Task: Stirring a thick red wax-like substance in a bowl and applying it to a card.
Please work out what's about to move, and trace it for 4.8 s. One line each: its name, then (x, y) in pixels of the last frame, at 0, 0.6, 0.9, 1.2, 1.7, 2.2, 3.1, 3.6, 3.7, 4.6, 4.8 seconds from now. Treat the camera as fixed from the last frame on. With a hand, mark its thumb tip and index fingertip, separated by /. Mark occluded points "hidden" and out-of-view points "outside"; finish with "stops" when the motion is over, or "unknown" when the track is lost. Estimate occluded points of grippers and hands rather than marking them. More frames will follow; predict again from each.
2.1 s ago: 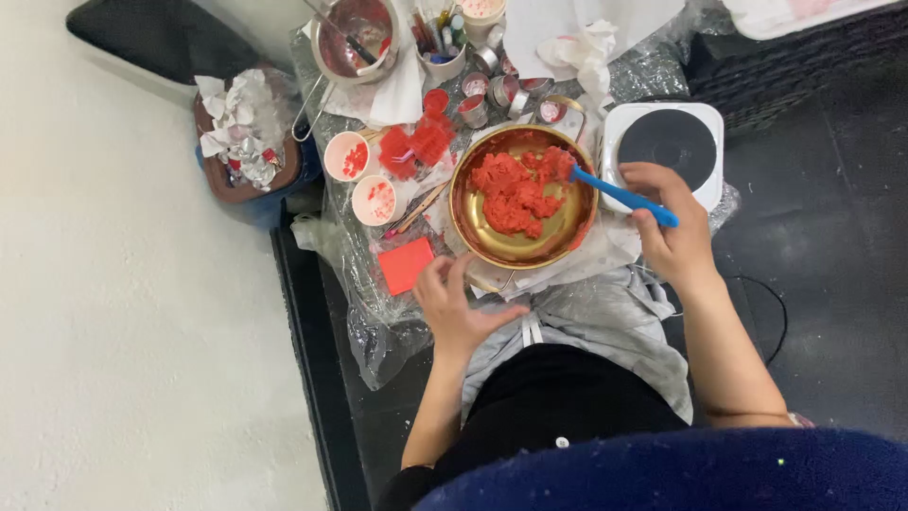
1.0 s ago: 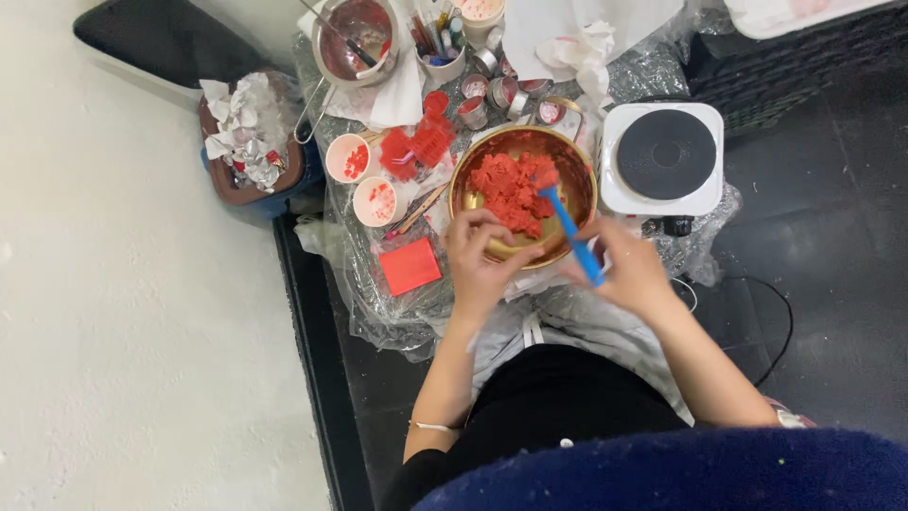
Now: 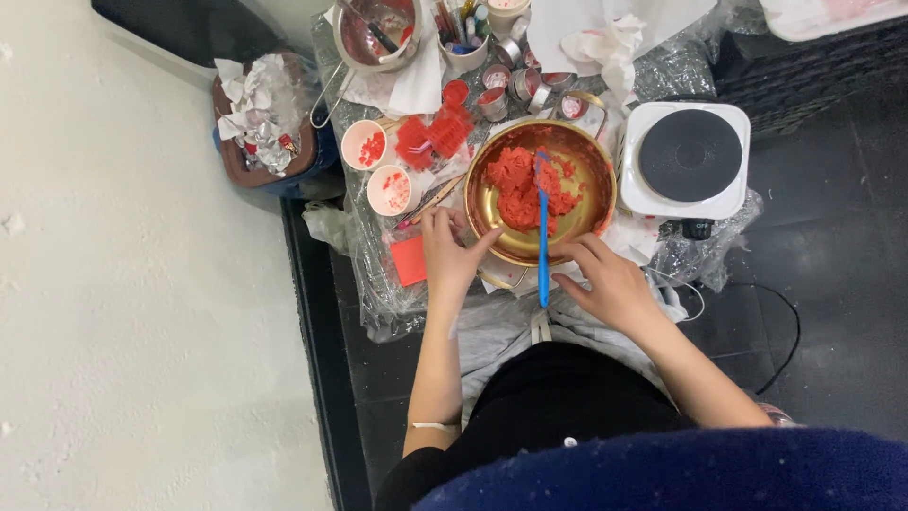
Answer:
blue silicone spatula: (543, 229) (543, 229) (543, 229) (543, 229) (543, 229) (543, 229) (543, 229) (543, 229) (543, 229) (523, 223) (520, 222)
thin metal sculpting tool: (423, 203) (423, 203) (423, 203) (423, 203) (423, 203) (423, 203) (422, 205) (423, 209) (441, 209) (622, 211) (621, 213)
left hand: (499, 231)/(460, 226) (472, 234)/(447, 225) (470, 230)/(477, 237) (486, 214)/(494, 235) (494, 212)/(529, 214) (500, 216)/(497, 214) (427, 220)/(421, 212) (432, 222)/(429, 221) (471, 238)/(466, 231) (526, 283)/(508, 247) (525, 283)/(498, 244)
right hand: (555, 282)/(551, 254) (556, 276)/(554, 254) (555, 270)/(555, 251) (548, 261)/(549, 245) (530, 226)/(536, 205) (528, 214)/(525, 200) (567, 219)/(562, 206) (583, 228)/(582, 217) (564, 247)/(560, 221) (630, 220)/(635, 211) (624, 219)/(628, 210)

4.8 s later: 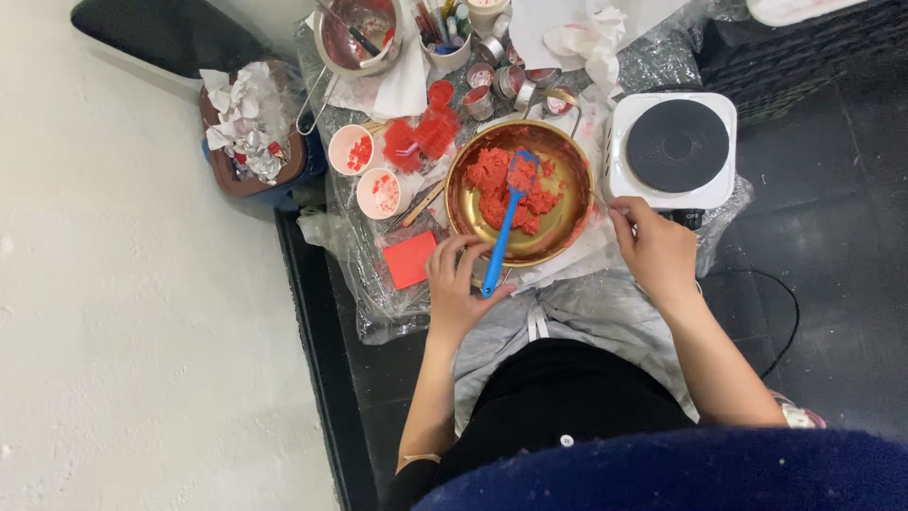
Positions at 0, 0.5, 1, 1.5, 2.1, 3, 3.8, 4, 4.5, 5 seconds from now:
thin metal sculpting tool: (607, 209) (599, 220) (591, 232) (579, 238) (565, 221) (597, 192) (584, 188) (577, 200) (560, 231) (549, 234)
left hand: (516, 283)/(486, 246) (522, 291)/(478, 263) (535, 291)/(488, 276) (540, 293)/(492, 281) (542, 293)/(498, 276) (542, 292)/(498, 280) (542, 293)/(498, 280) (542, 290)/(498, 282) (541, 331)/(501, 274) (546, 240)/(542, 229)
right hand: (611, 215)/(614, 205) (602, 227)/(604, 216) (591, 236)/(591, 227) (583, 244)/(587, 237) (563, 224)/(577, 214) (608, 195)/(605, 191) (589, 184)/(593, 184) (599, 199)/(602, 203) (569, 235)/(569, 230) (556, 240)/(568, 225)

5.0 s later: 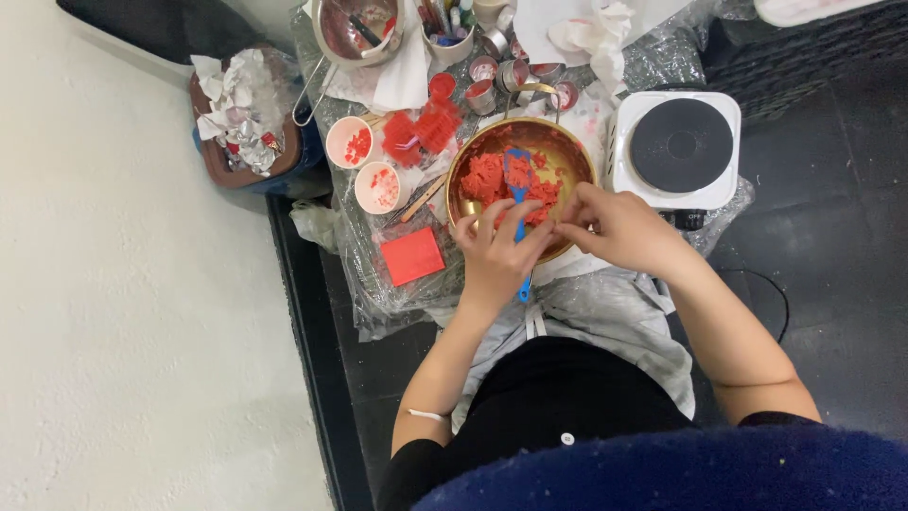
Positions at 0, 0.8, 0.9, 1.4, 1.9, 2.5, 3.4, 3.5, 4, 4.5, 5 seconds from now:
thin metal sculpting tool: (553, 227) (602, 191) (592, 201) (599, 152) (587, 133) (583, 165) hidden hidden hidden hidden hidden
left hand: (548, 233)/(545, 222) (524, 229)/(518, 224) (520, 225)/(510, 229) (541, 269)/(524, 236) (544, 304)/(500, 225) (543, 300)/(500, 225) (537, 282)/(499, 275) (525, 279)/(485, 276) (529, 274)/(486, 281) (527, 296)/(504, 275) (529, 300)/(502, 285)
right hand: (559, 234)/(572, 219) (617, 203)/(618, 193) (604, 216)/(601, 195) (612, 159)/(611, 154) (604, 128)/(607, 128) (604, 155)/(603, 154) (584, 133)/(580, 126) (584, 133)/(587, 131) (599, 145)/(605, 142) (602, 141)/(609, 141) (617, 159)/(624, 159)

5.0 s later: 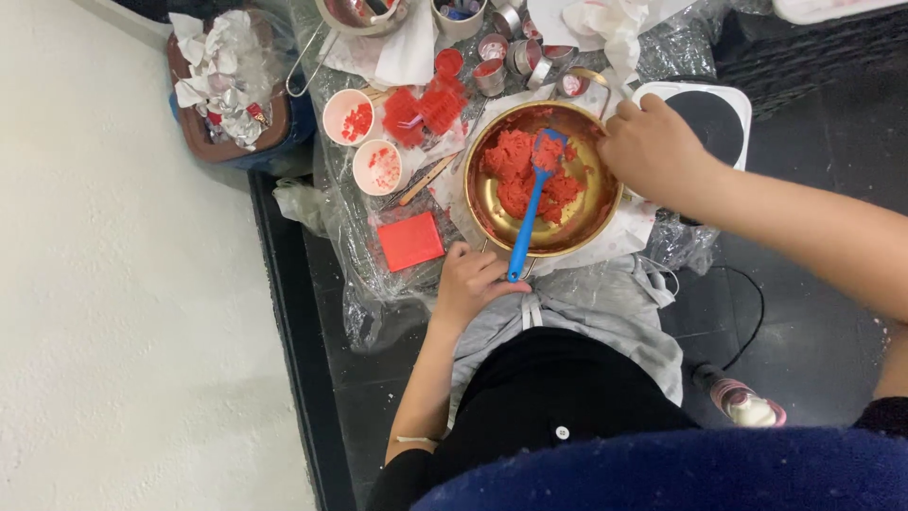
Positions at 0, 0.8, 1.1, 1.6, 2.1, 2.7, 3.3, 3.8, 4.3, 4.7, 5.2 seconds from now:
thin metal sculpting tool: hidden (595, 165) (592, 156) (554, 150) (550, 148) (550, 148) (575, 148) (574, 143) (580, 149) (593, 145) (595, 161)
left hand: (528, 293)/(501, 276) (528, 301)/(499, 286) (528, 300)/(503, 283) (508, 273)/(486, 265) (521, 283)/(494, 274) (522, 284)/(493, 277) (524, 289)/(494, 273) (525, 287)/(496, 272) (524, 287)/(494, 274) (527, 285)/(489, 275) (524, 277)/(484, 279)
right hand: (626, 153)/(632, 154) (593, 187)/(612, 163) (593, 171)/(596, 160) (566, 142)/(550, 124) (565, 164)/(543, 112) (569, 142)/(556, 133) (595, 142)/(593, 140) (592, 146)/(592, 140) (596, 146)/(584, 139) (607, 143)/(600, 142) (623, 150)/(609, 152)

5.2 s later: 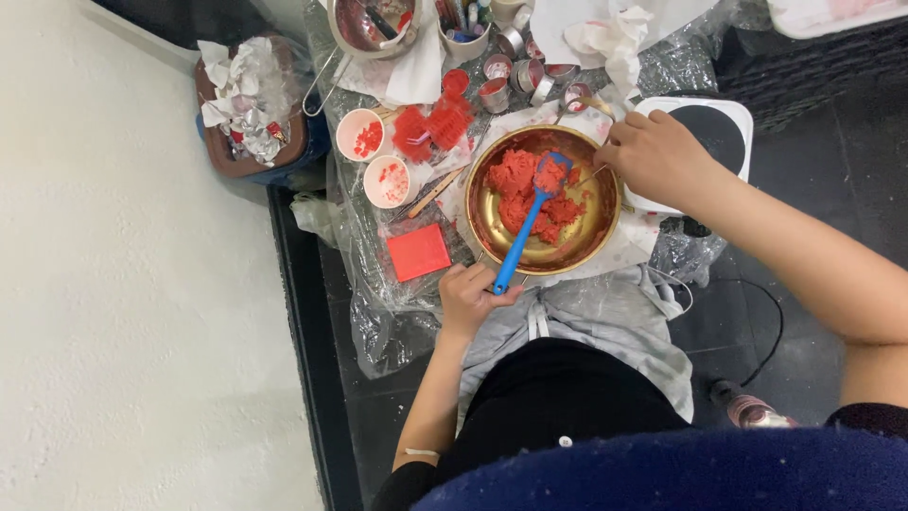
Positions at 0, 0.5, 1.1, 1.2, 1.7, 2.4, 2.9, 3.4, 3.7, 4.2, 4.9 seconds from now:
thin metal sculpting tool: (592, 175) (576, 166) (578, 169) (585, 165) (587, 126) hidden hidden hidden hidden hidden hidden
left hand: (524, 289)/(485, 291) (529, 297)/(491, 294) (525, 304)/(494, 289) (525, 301)/(494, 289) (535, 303)/(507, 295) (539, 305)/(510, 300) (542, 300)/(511, 297) (543, 301)/(513, 298) (541, 299)/(511, 298) (546, 303)/(521, 297) (549, 302)/(523, 297)
right hand: (618, 164)/(604, 166) (591, 168)/(583, 164) (591, 162)/(589, 156) (593, 159)/(593, 150) (620, 134)/(601, 131) (607, 144)/(596, 136) (611, 151)/(610, 150) (601, 144)/(595, 139) (601, 147)/(599, 143) (600, 149)/(594, 142) (599, 137)/(595, 131)

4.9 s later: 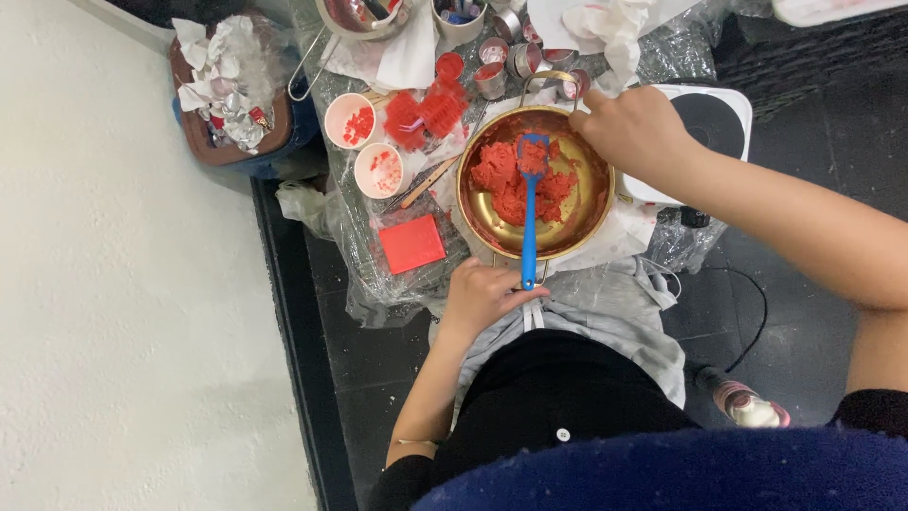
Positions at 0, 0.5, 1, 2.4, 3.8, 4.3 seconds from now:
left hand: (547, 296)/(521, 291) (549, 292)/(522, 291) (554, 291)/(520, 293) (523, 229)/(508, 212) (541, 290)/(521, 253) (538, 289)/(521, 265)
right hand: (601, 128)/(597, 122) (613, 135)/(607, 129) (600, 135)/(598, 129) (639, 184)/(624, 183) (547, 122)/(549, 112) (545, 114)/(543, 102)

